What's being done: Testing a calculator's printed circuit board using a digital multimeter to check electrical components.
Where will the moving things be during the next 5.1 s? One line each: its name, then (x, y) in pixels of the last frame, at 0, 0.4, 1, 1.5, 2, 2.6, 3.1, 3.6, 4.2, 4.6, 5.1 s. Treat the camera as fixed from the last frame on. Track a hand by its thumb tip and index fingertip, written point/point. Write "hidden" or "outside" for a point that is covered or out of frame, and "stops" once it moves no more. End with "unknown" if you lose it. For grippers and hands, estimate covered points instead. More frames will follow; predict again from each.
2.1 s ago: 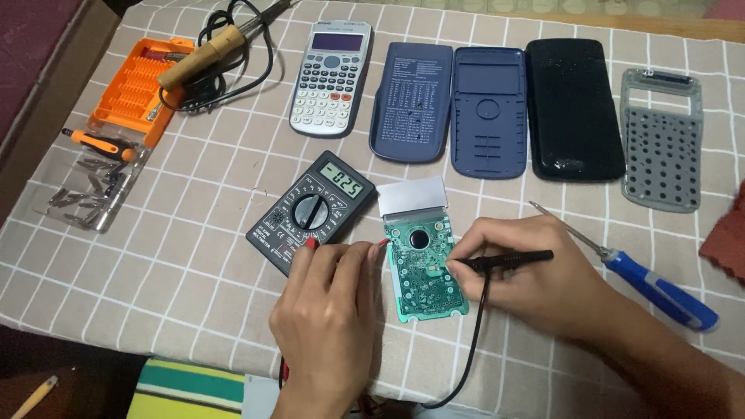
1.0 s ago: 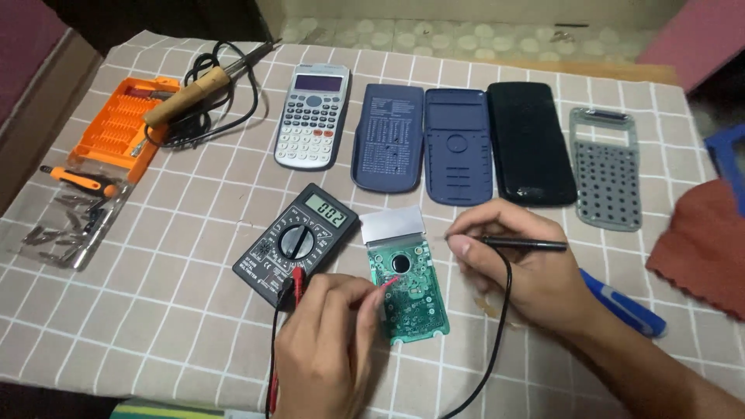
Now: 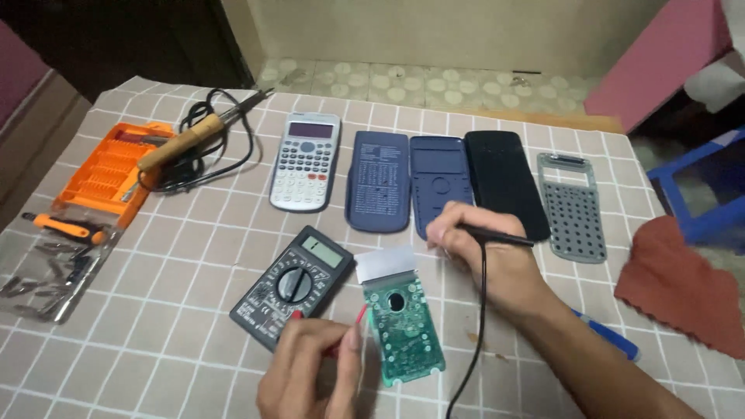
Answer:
black multimeter probe: (489, 235) (501, 222) (467, 229) (442, 239) (438, 245) (437, 249) (433, 249) (433, 247) stops
red multimeter probe: (359, 319) (364, 311) (382, 313) (392, 323) (395, 321) (394, 323) (394, 322) (402, 328) (400, 325) (400, 314) (407, 315)
left hand: (353, 327)/(356, 341) (361, 317)/(364, 303) (374, 325)/(371, 325) (385, 327)/(386, 324) (388, 327)/(384, 329) (391, 327)/(386, 329) (387, 329)/(388, 316) (392, 328)/(392, 327) (392, 324)/(387, 330) (392, 319)/(387, 322) (398, 318)/(396, 317)
right hand: (438, 230)/(434, 248) (477, 203)/(430, 201) (428, 234)/(421, 229) (421, 244)/(423, 271) (414, 255)/(424, 277) (412, 259)/(423, 275) (411, 261)/(416, 276) (410, 259)/(423, 278) (409, 260)/(417, 277) (410, 257)/(422, 280) (408, 255)/(434, 282)

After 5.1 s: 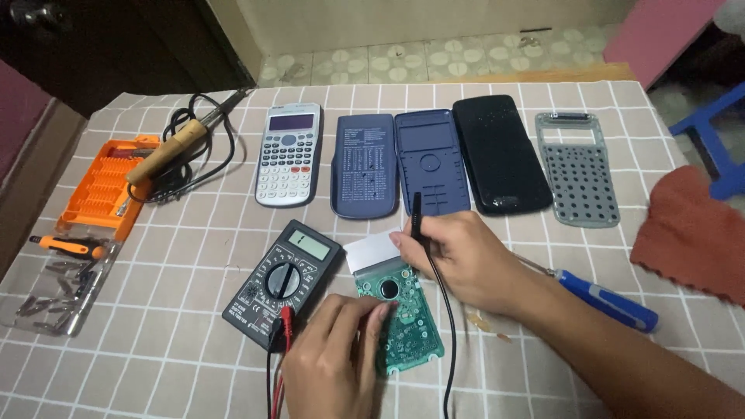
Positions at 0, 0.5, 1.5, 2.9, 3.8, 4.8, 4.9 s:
black multimeter probe: (416, 225) (415, 224) (416, 238) (413, 250) (425, 230) stops
right hand: (392, 241)/(422, 267) (392, 242)/(415, 267) (387, 263)/(397, 279) (381, 275)/(392, 292) (395, 250)/(403, 271) (397, 246)/(412, 261) (397, 246)/(411, 261)

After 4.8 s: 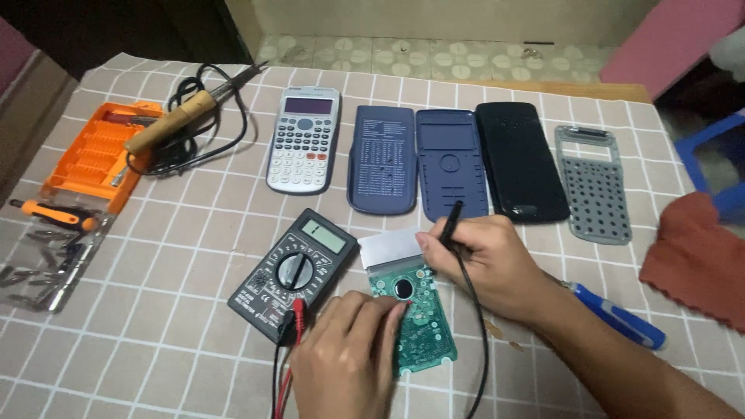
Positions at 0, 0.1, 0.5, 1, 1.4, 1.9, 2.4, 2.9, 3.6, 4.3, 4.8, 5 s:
red multimeter probe: (406, 303) (405, 302) (405, 303) (406, 301) (406, 305) (407, 303) (406, 306) (406, 303) (373, 292) (367, 289) (371, 283) (367, 290)
left hand: (401, 300)/(395, 304) (401, 301)/(396, 304) (400, 301)/(395, 304) (401, 301)/(394, 302) (401, 302)/(395, 303) (399, 303)/(394, 304) (400, 304)/(395, 305) (402, 304)/(397, 306) (372, 294)/(370, 293) (364, 295)/(358, 294) stops

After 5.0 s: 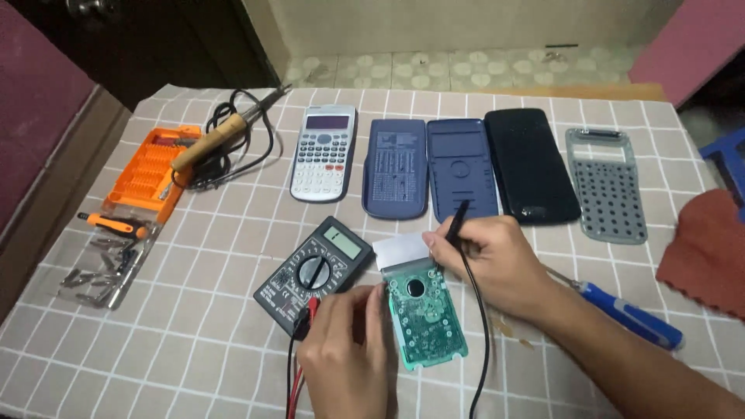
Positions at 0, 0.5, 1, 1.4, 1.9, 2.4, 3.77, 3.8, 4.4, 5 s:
black multimeter probe: (454, 230) (455, 228) (456, 226) (456, 225) (457, 226) (467, 217) stops
red multimeter probe: (380, 287) (380, 287) (378, 289) (366, 304) (365, 304) (364, 303) (376, 284) (375, 282) (372, 277) (373, 275)
left hand: (377, 290)/(373, 291) (378, 291)/(373, 294) (379, 291)/(374, 293) (379, 292)/(374, 294) (378, 291)/(375, 294) (377, 291)/(374, 295) (372, 289)/(370, 288) (370, 289)/(369, 286) (368, 289)/(367, 276) (370, 287)/(367, 276)
right hand: (426, 241)/(429, 257) (426, 242)/(426, 252) (428, 240)/(430, 254) (428, 239)/(432, 254) (429, 241)/(435, 255) (436, 229)/(438, 248) (436, 224)/(439, 239) stops

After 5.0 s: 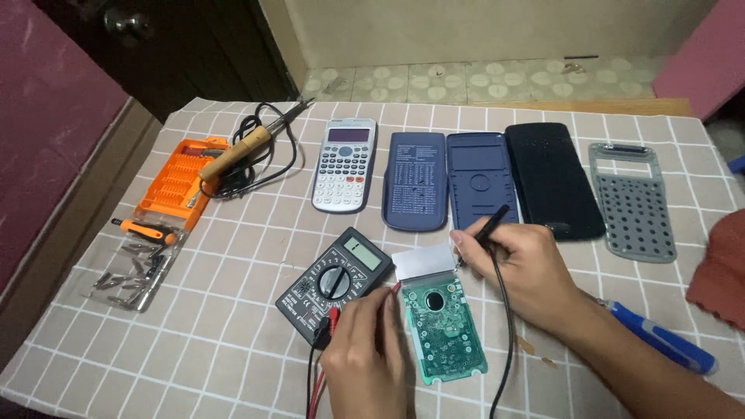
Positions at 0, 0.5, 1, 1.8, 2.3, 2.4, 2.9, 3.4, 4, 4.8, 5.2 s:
black multimeter probe: (484, 232) (484, 234) (484, 233) (482, 250) (480, 273) (480, 274) (475, 273) (481, 266) (474, 270) (478, 264) (477, 264)
red multimeter probe: (393, 290) (394, 291) (397, 294) (408, 304) (414, 306) (414, 307) (421, 307) (416, 305) (419, 304) (425, 301) (425, 300)
left hand: (390, 301)/(387, 290) (387, 299)/(387, 290) (389, 304)/(389, 297) (397, 310)/(399, 313) (402, 311)/(404, 317) (404, 312)/(406, 318) (409, 315)/(414, 321) (404, 314)/(410, 322) (413, 314)/(414, 316) stops
right hand: (456, 242)/(460, 258) (455, 241)/(461, 257) (455, 241)/(458, 257) (450, 265)/(431, 258) (436, 305)/(433, 276) (435, 301)/(431, 275) (436, 290)/(426, 275) (440, 287)/(435, 264) (438, 290)/(429, 271) (440, 287)/(431, 266) (441, 286)/(432, 266)

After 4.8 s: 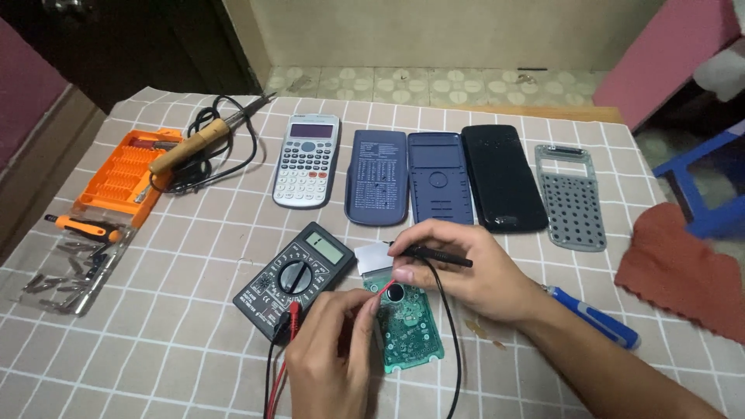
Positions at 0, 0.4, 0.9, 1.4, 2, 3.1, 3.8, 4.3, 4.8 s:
black multimeter probe: (433, 254) (432, 254) (433, 250) (426, 265) (420, 281) (427, 288) (437, 268) (434, 224) (422, 233)
red multimeter probe: (383, 291) (383, 290) (384, 293) (384, 316) (367, 334) (360, 322) (362, 322) (377, 326) (382, 322)
left hand: (371, 302)/(374, 304) (373, 304)/(375, 303) (375, 306)/(374, 303) (378, 329)/(378, 328) (371, 341)/(369, 337) (351, 337)/(359, 337) (358, 338)/(362, 340) (372, 338)/(374, 341) (378, 336)/(376, 338)
right hand: (397, 277)/(390, 257) (398, 276)/(391, 257) (402, 272)/(393, 254) (397, 293)/(386, 269) (387, 300)/(379, 286) (386, 306)/(383, 285) (396, 282)/(392, 261) (411, 239)/(390, 235) (399, 244)/(381, 249)

